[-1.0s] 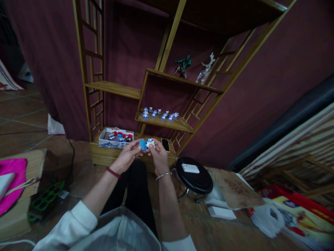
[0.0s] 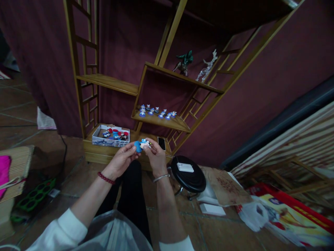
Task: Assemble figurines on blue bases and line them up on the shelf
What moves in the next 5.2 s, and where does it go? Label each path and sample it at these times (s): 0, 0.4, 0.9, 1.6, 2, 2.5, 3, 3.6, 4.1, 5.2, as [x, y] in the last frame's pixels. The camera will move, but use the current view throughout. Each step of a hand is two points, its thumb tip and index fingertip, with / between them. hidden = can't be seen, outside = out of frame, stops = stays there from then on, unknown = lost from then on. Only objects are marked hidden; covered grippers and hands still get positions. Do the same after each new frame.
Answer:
white and blue cartoon figurine: [145, 144] [142, 142] [141, 140] [140, 138] [139, 138] [138, 137] [136, 138] [134, 138] [135, 137] [135, 142]
round blue base: [138, 147] [136, 145] [135, 143] [134, 141] [133, 140] [133, 141] [133, 142] [133, 143] [133, 143] [135, 147]
left hand: [137, 148]/[139, 144] [135, 146]/[137, 141] [135, 144]/[136, 140] [133, 141]/[135, 140] [132, 140]/[133, 141] [131, 140]/[132, 141] [130, 141]/[132, 142] [129, 142]/[132, 141] [130, 141]/[134, 141] [131, 145]/[134, 144]
right hand: [145, 146]/[146, 139] [143, 144]/[144, 137] [141, 142]/[142, 136] [140, 140]/[140, 134] [139, 139]/[139, 133] [138, 139]/[138, 133] [137, 140]/[136, 133] [135, 140]/[132, 134] [136, 139]/[131, 134] [136, 143]/[131, 139]

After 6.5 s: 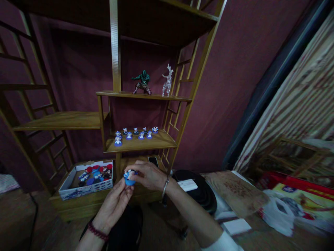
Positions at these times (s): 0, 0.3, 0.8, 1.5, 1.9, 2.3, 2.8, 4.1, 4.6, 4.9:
white and blue cartoon figurine: [129, 174] [137, 164] [147, 151] [145, 151] [147, 151] [152, 148] [160, 143] [160, 134] stops
round blue base: [129, 181] [137, 169] [146, 156] [145, 156] [147, 154] [152, 151] [160, 145] [160, 136] stops
left hand: [127, 181]/[129, 177] [135, 171]/[136, 166] [144, 157]/[146, 154] [142, 156]/[144, 153] [144, 154]/[145, 152] [149, 153]/[149, 151] [158, 149]/[158, 145] [160, 144]/[161, 138] [161, 142]/[160, 141] [162, 143]/[160, 141]
right hand: [130, 178]/[124, 172] [139, 166]/[133, 157] [148, 155]/[147, 145] [146, 154]/[144, 148] [146, 157]/[147, 143] [151, 155]/[152, 142] [158, 147]/[160, 138] [159, 137]/[159, 133] [158, 137]/[159, 132] unknown

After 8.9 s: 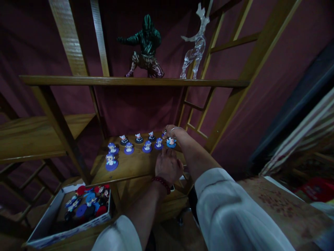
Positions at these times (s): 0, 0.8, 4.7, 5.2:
white, black and blue cartoon figurine: [165, 132] [169, 129] [95, 207] [94, 214]
round blue base: hidden hidden [80, 195] [85, 206]
round purple base: [164, 137] [168, 133] [91, 212] hidden
right hand: [164, 139]/[163, 134] [168, 136]/[166, 129] [89, 214]/[91, 207] [89, 216]/[91, 207]

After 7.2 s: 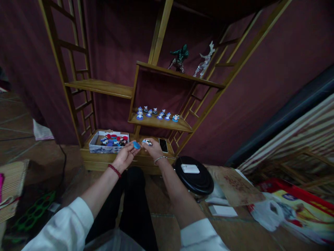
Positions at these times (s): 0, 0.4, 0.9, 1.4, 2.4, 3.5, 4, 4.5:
white, black and blue cartoon figurine: [147, 142] [148, 138] [146, 137] [146, 138] [147, 137] [152, 140] [150, 149] [155, 146]
round blue base: [136, 145] [140, 145] [141, 143] [141, 143] [141, 143] [147, 144] [148, 153] [153, 150]
left hand: [134, 144]/[135, 141] [138, 144]/[139, 140] [139, 144]/[140, 142] [139, 143]/[140, 141] [140, 143]/[140, 138] [147, 145]/[147, 140] [146, 153]/[146, 149] [152, 151]/[153, 147]
right hand: [142, 143]/[143, 141] [144, 140]/[145, 137] [143, 141]/[143, 136] [142, 141]/[143, 137] [145, 139]/[145, 136] [150, 143]/[150, 139] [149, 150]/[149, 147] [155, 148]/[154, 143]

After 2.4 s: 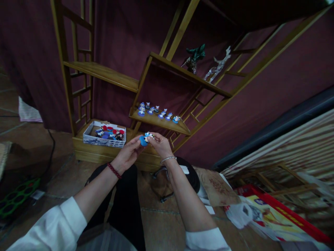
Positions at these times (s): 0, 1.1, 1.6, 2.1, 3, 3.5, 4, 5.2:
white, black and blue cartoon figurine: [149, 136] [154, 139] [151, 148] [156, 145] [168, 138] [172, 133] [176, 129] [178, 125]
round blue base: [144, 141] [150, 143] [148, 152] [153, 150] [166, 143] [172, 136] [176, 132] [177, 127]
left hand: [142, 142]/[143, 136] [149, 144]/[150, 138] [146, 152]/[147, 148] [152, 150]/[154, 146] [165, 143]/[168, 141] [169, 136]/[173, 133] [173, 133]/[176, 130] [176, 129]/[179, 126]
right hand: [148, 137]/[148, 134] [152, 142]/[152, 137] [150, 149]/[149, 146] [156, 147]/[155, 142] [167, 142]/[167, 134] [170, 139]/[174, 127] [175, 132]/[176, 125] [177, 130]/[179, 121]

